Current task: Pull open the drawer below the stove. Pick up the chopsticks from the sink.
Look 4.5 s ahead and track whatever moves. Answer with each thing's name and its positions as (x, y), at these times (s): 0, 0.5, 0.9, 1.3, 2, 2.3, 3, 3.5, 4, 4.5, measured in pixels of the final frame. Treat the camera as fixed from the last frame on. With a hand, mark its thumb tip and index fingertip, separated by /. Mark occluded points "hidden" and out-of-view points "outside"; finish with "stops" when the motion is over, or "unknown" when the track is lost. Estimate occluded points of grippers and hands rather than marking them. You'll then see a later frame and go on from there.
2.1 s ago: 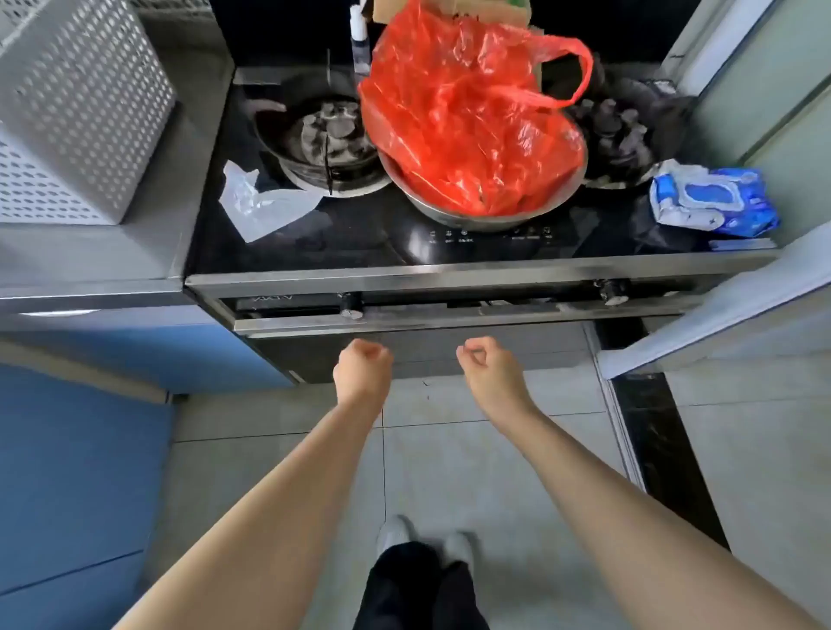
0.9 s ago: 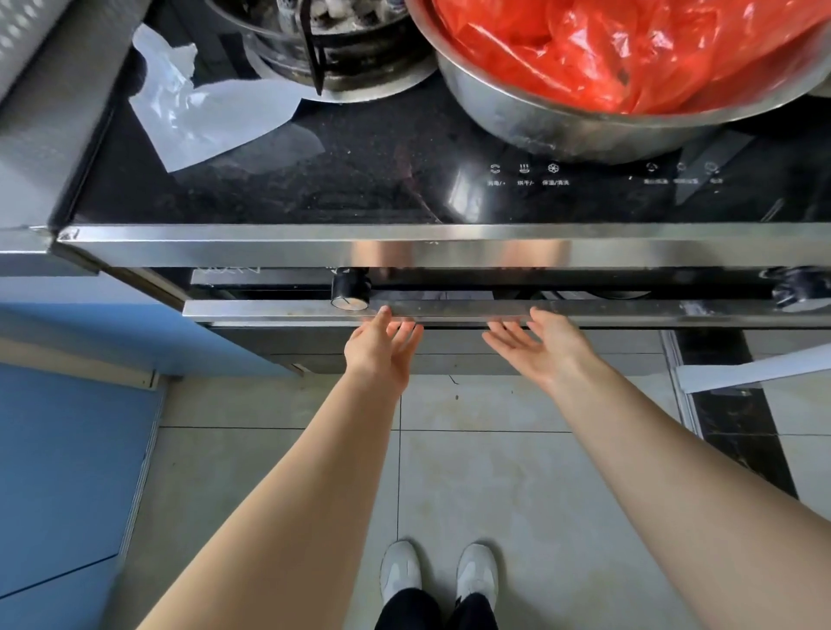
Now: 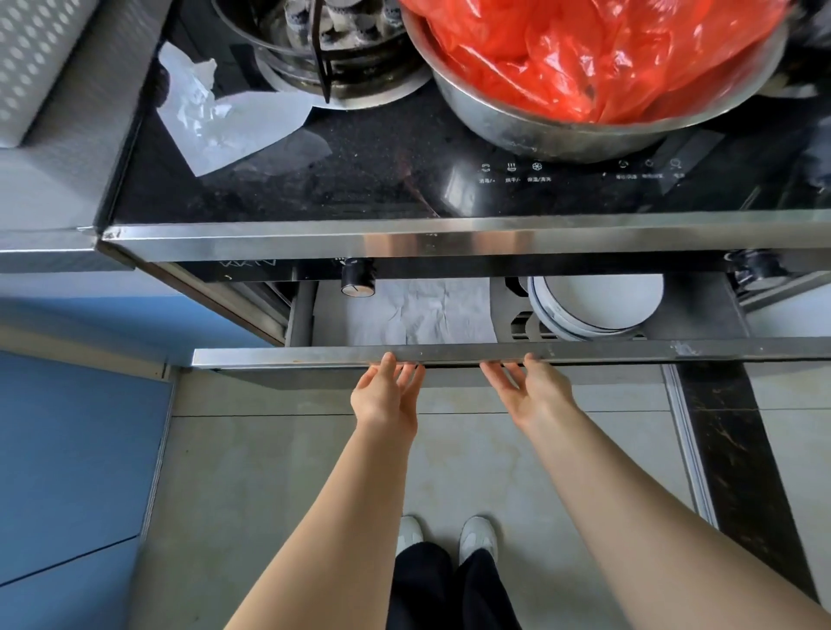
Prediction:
stainless steel drawer: (513, 325) (520, 356) (520, 361) (507, 364) stops
left hand: (399, 357)/(400, 360) (399, 421)/(402, 422) (398, 425)/(396, 425) (370, 440)/(376, 439) outside unknown
right hand: (519, 353)/(513, 353) (527, 417)/(520, 416) (526, 421)/(522, 418) (518, 431)/(511, 437) (327, 587)/(314, 520) unknown

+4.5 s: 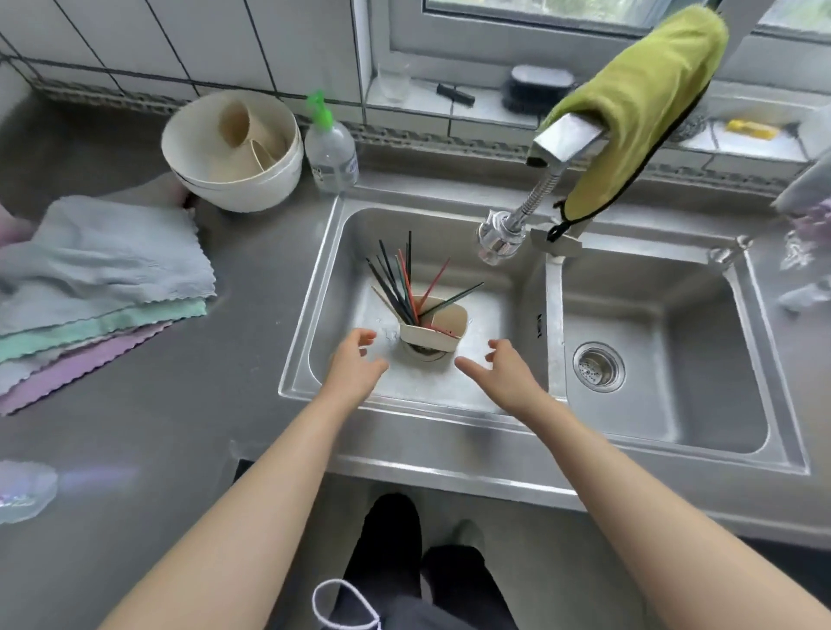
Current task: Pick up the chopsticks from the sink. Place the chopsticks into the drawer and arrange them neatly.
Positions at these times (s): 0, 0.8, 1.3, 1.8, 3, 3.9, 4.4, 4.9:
bundle of mostly black chopsticks: (396, 296) (396, 296) (393, 291) (392, 290) (380, 277) (644, 502) outside outside
bundle of red and dark green chopsticks: (428, 292) (428, 292) (413, 280) (424, 280) (434, 284) outside outside outside
left hand: (381, 362)/(374, 336) (404, 304)/(382, 277) (408, 283)/(405, 281) (400, 286)/(401, 281) (385, 248)/(393, 279) (682, 433)/(662, 508) outside outside
right hand: (455, 358)/(492, 341) (428, 299)/(467, 274) (403, 277)/(403, 262) (413, 275)/(417, 280) (423, 266)/(426, 290) outside outside outside

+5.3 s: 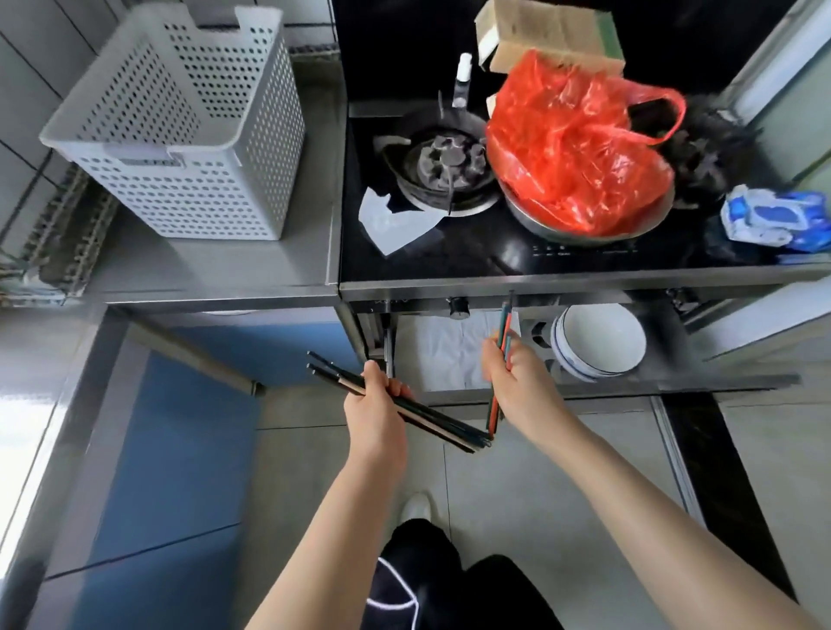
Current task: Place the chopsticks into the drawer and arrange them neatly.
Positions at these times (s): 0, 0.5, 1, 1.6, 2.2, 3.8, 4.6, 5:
bundle of mostly black chopsticks: (397, 403) (457, 373) (473, 370) (470, 381) (473, 395) (454, 389) (446, 378) (446, 378)
bundle of red and dark green chopsticks: (500, 369) (495, 307) (488, 332) (479, 348) (480, 357) (477, 360) (462, 370) (452, 373)
left hand: (373, 366)/(383, 389) (426, 352)/(440, 356) (447, 356)/(461, 355) (438, 369)/(449, 373) (444, 388)/(453, 392) (432, 376)/(429, 381) (435, 394)/(436, 409) (434, 396)/(435, 407)
right hand: (485, 337)/(486, 364) (481, 306)/(481, 314) (477, 339)/(478, 341) (473, 354)/(474, 356) (465, 362)/(472, 363) (455, 358)/(465, 364) (441, 370)/(448, 373) (439, 373)/(430, 371)

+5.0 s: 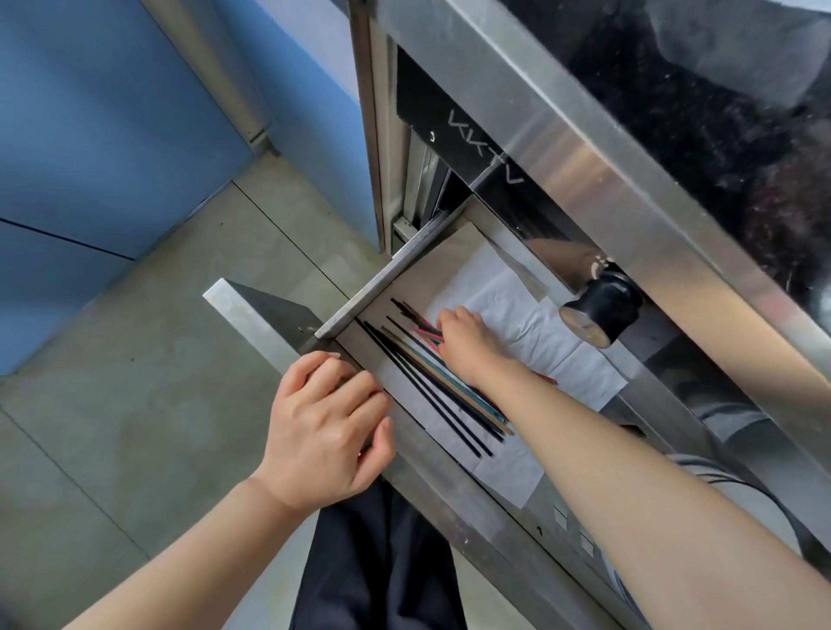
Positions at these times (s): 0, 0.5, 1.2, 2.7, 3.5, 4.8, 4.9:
bundle of mostly black chopsticks: (435, 384) (431, 386) (428, 392) (422, 380) (422, 374) (420, 384) (419, 384)
right hand: (449, 341)/(441, 324) (473, 377)/(452, 335) (429, 384)/(418, 337) (421, 366)/(427, 317) (394, 360)/(420, 317) (400, 364)/(409, 317) (389, 357)/(396, 313)

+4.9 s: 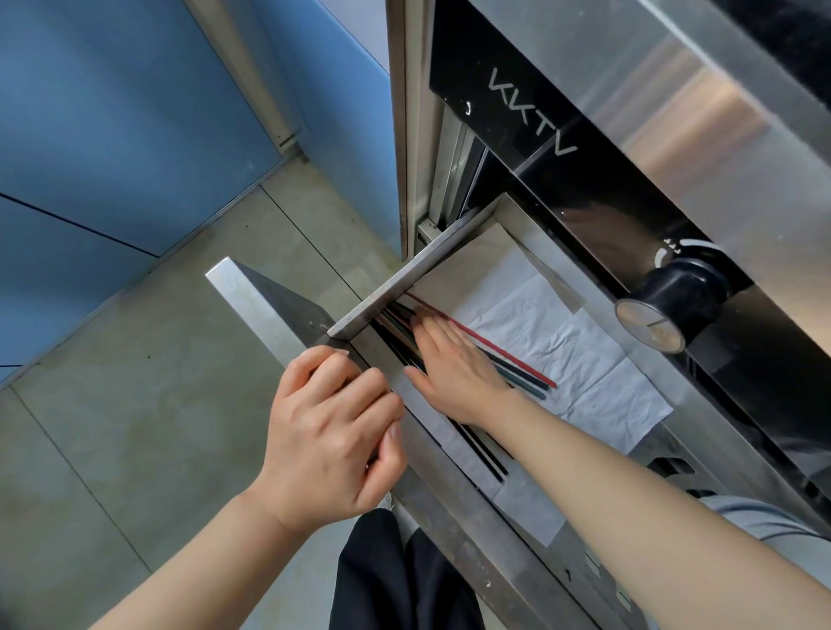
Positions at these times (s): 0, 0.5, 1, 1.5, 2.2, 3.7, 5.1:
bundle of mostly black chopsticks: (439, 390) (436, 390) (436, 388) (433, 395) (436, 394) (444, 413) (436, 411)
right hand: (406, 363)/(416, 317) (417, 398)/(425, 344) (406, 378)/(411, 332) (404, 392)/(404, 346) (442, 429)/(406, 388) (490, 398)/(495, 376) (469, 415)/(476, 419)

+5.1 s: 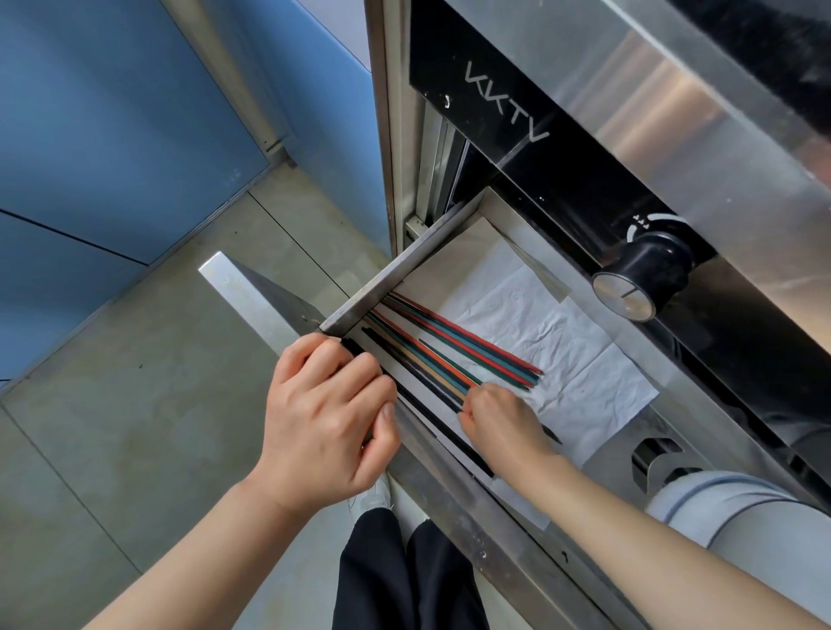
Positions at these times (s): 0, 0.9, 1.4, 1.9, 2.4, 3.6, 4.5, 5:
bundle of mostly black chopsticks: (428, 394) (426, 390) (427, 391) (432, 391) (430, 393) (430, 389) (425, 377) (427, 380)
right hand: (462, 404)/(469, 408) (445, 429)/(413, 397) (449, 412)/(410, 380) (471, 412)/(433, 363) (443, 393)/(416, 344) (438, 422)/(405, 387) (442, 405)/(438, 358) (454, 392)/(455, 354)

